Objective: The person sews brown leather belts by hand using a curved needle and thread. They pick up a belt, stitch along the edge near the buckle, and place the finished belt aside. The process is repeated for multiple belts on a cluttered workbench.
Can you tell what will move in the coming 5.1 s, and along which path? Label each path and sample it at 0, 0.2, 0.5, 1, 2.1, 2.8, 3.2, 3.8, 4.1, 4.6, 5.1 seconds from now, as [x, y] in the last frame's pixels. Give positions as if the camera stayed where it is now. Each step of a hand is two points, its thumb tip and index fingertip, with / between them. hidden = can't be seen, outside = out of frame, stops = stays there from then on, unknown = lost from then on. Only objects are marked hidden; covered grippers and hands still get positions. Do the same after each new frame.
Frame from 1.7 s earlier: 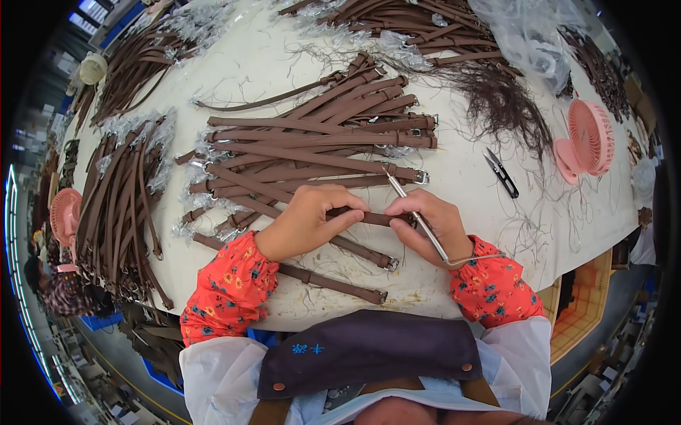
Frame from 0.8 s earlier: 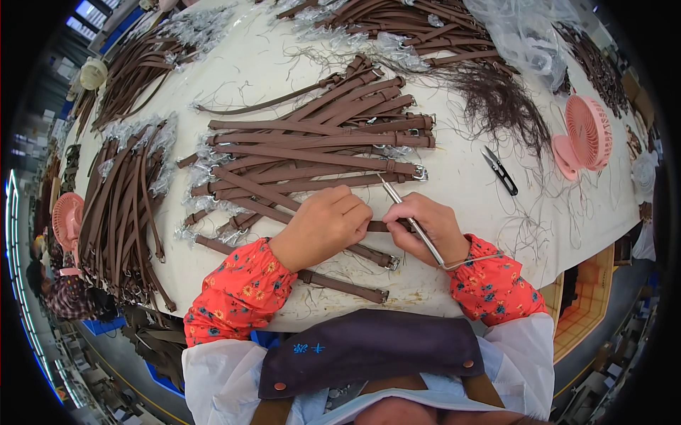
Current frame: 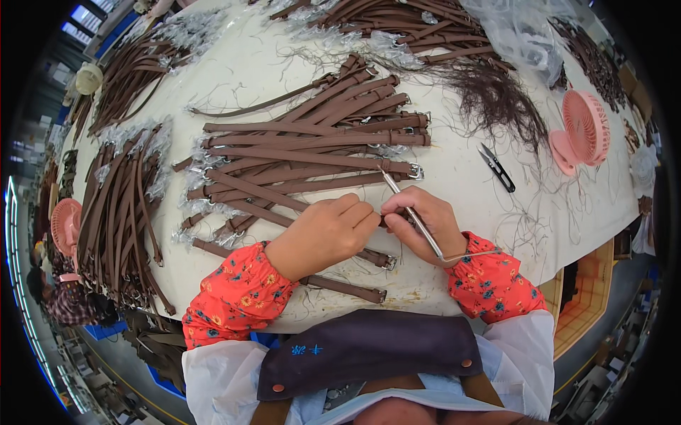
silver corded pen tool: [413, 216] [412, 214] [414, 213] [431, 202] [425, 204] [429, 204] [421, 210] [417, 210] [413, 220] [407, 221] [401, 226]
left hand: [356, 230]/[368, 220] [358, 231]/[366, 223] [363, 230]/[372, 225] [355, 227]/[362, 222] [360, 231]/[361, 226] [359, 224]/[358, 217] [357, 219]/[353, 216] [355, 218]/[354, 217] [348, 221]/[350, 205] [353, 225]/[361, 214] [353, 231]/[354, 228]
right hand: [389, 222]/[389, 209] [389, 218]/[389, 207] [390, 217]/[388, 210] [411, 201]/[402, 188] [400, 208]/[391, 223] [405, 207]/[392, 218] [395, 213]/[384, 221] [393, 215]/[381, 219] [388, 226]/[383, 215] [386, 227]/[381, 210] [384, 230]/[383, 219]

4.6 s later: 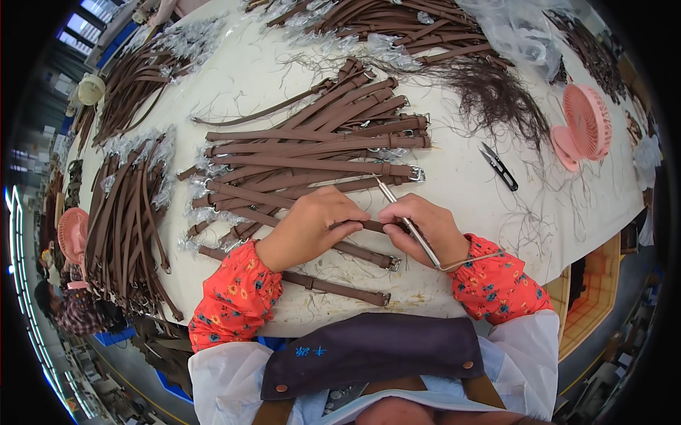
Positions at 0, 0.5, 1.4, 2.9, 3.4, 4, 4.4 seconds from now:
silver corded pen tool: [410, 224] [404, 229] [406, 226] [414, 215] [404, 229] [401, 240] [399, 245]
brown leather belt: [303, 208] [304, 215] [304, 215] [301, 214] [311, 214] [305, 222] [301, 234]
left hand: [356, 229]/[365, 218] [357, 235]/[358, 232] [360, 226]/[366, 225] [360, 216]/[361, 213] [322, 168]/[322, 167] [156, 145]/[154, 146] [119, 169]/[118, 168]
right hand: [390, 230]/[384, 213] [387, 233]/[385, 223] [387, 229]/[387, 218] [395, 219]/[395, 207] [387, 234]/[386, 223] [387, 244]/[382, 236] [385, 250]/[379, 243]

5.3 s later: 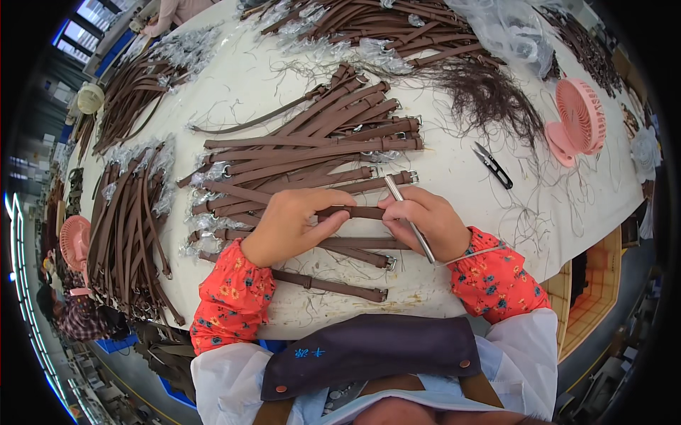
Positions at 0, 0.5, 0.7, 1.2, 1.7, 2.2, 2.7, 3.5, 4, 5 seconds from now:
silver corded pen tool: [410, 219] [404, 220] [408, 219] [423, 201] [420, 204] [419, 204] [422, 200] [420, 200] [428, 195] [418, 207]
brown leather belt: [303, 205] [303, 205] [302, 206] [297, 204] [297, 204] [297, 204] [297, 204] [298, 204] [296, 212] [295, 217]
left hand: [342, 217]/[350, 199] [333, 217]/[336, 201] [361, 228]/[362, 215] [359, 221]/[356, 215] [361, 220]/[356, 214] [359, 217]/[357, 212] [361, 217]/[361, 211] [358, 210]/[358, 205] [356, 223]/[350, 218] [357, 224]/[354, 221]
right hand: [391, 222]/[390, 214] [393, 226]/[389, 218] [390, 219]/[386, 208] [397, 206]/[390, 219] [393, 210]/[388, 217] [392, 211]/[387, 217] [396, 206]/[390, 212] [394, 206]/[389, 210] [407, 194]/[394, 199] [392, 214]/[386, 224]

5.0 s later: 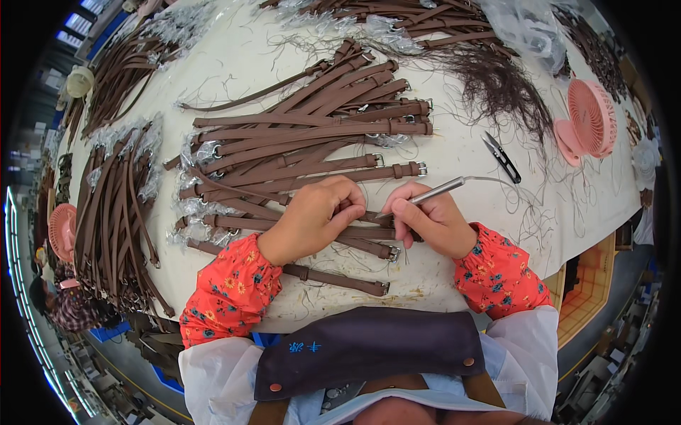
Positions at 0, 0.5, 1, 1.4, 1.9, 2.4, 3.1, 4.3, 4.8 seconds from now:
silver corded pen tool: [425, 197] [421, 197] [424, 195] [423, 195] [422, 195] [422, 195] [432, 193] [410, 208] [436, 185]
brown leather belt: [289, 202] [289, 202] [291, 200] [291, 199] [292, 200] [292, 200] [292, 199] [289, 219] [289, 219]
brown leather belt: [314, 181] [314, 181] [314, 181] [314, 181] [314, 181] [314, 181] [314, 181] [294, 207] [289, 209]
right hand: [397, 202]/[389, 212] [394, 204]/[386, 214] [398, 200]/[389, 209] [396, 200]/[387, 210] [395, 202]/[385, 209] [395, 202]/[387, 208] [406, 195]/[394, 201] [391, 212]/[386, 194] [412, 185]/[395, 189]

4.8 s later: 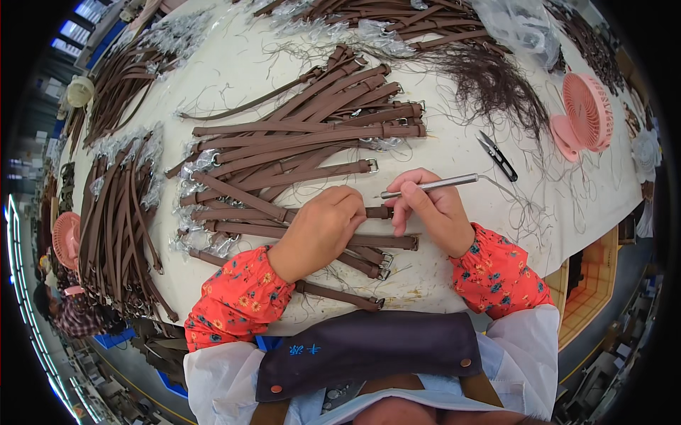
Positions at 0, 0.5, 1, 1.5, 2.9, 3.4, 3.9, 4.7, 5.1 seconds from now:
right hand: [406, 187]/[389, 191] [393, 198]/[386, 210] unknown

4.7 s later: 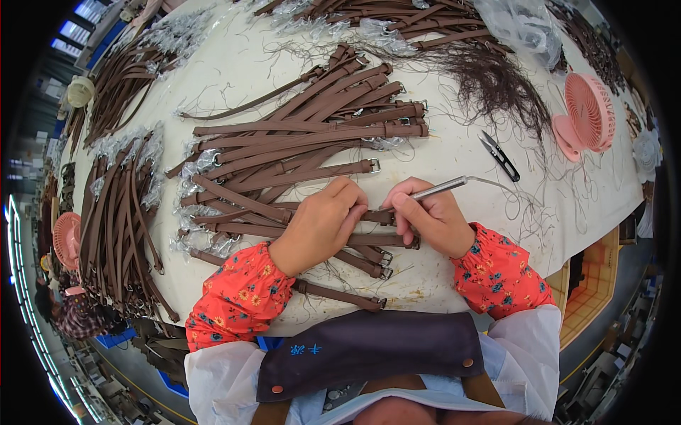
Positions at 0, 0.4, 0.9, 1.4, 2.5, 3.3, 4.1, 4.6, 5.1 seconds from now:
brown leather belt: [282, 180] [282, 180] [282, 180] [281, 183] [286, 205] stops
left hand: [361, 209]/[361, 204] [361, 210]/[359, 204] [358, 207]/[358, 200] [346, 194]/[349, 174] [358, 210]/[355, 203] stops
right hand: [397, 199]/[388, 208] [395, 199]/[388, 208] [398, 199]/[388, 206] [408, 188]/[395, 189] [395, 199]/[385, 210] stops

